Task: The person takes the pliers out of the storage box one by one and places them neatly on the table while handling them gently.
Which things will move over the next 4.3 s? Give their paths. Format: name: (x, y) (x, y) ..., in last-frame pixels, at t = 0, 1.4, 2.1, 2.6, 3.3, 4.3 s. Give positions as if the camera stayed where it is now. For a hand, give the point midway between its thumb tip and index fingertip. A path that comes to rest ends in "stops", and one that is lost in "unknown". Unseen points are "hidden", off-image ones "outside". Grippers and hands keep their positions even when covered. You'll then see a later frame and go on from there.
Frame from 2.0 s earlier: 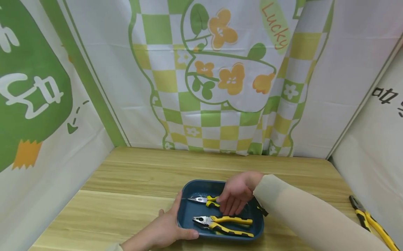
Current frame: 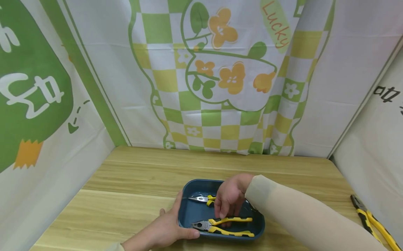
yellow and black combination pliers: (215, 226) (214, 219) (217, 198) (231, 180) (272, 180) (287, 200)
right hand: (213, 216) (212, 212) (216, 196) (228, 180) (267, 179) (282, 200)

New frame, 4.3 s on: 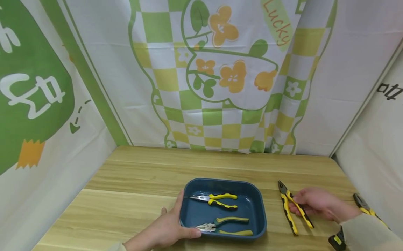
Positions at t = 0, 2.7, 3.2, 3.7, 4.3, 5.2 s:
yellow and black combination pliers: (289, 199) hidden hidden (346, 204) stops

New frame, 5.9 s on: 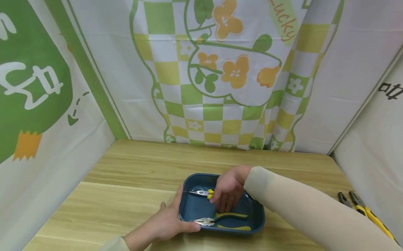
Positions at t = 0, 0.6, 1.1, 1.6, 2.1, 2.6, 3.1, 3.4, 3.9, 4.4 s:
green and yellow combination pliers: (218, 221) (218, 221) (217, 220) (217, 221) (217, 221) (217, 221) (215, 215) (215, 212) (214, 200) (218, 183)
right hand: (208, 204) (211, 205) (209, 206) (210, 213) (212, 216) (212, 215) (210, 210) (210, 207) (210, 197) (213, 179)

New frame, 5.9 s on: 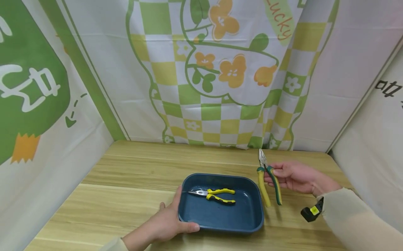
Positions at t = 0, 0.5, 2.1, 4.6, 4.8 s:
green and yellow combination pliers: (265, 171) (286, 187) (289, 206) hidden (329, 205)
right hand: (260, 169) (279, 185) (283, 202) unknown

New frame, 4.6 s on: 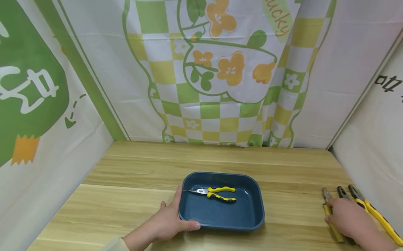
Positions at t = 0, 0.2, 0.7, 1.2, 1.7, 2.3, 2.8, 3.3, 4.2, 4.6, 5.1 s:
yellow and black needle-nose pliers: (211, 192) (211, 192) (211, 192) (211, 192) (211, 192) (210, 195) (208, 202) (206, 207) stops

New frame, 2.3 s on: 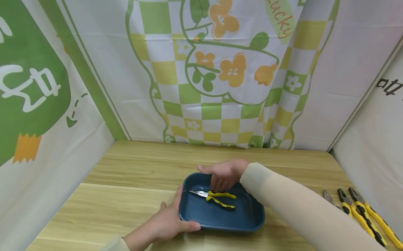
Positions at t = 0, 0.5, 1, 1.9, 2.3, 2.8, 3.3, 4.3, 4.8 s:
yellow and black needle-nose pliers: (211, 196) (209, 203) (207, 208) (207, 208) (206, 208) (206, 208) (207, 209) (206, 201) (208, 194)
right hand: (200, 178) (199, 185) (200, 189) (201, 195) (200, 197) (202, 202) (202, 206) (203, 199) (203, 192)

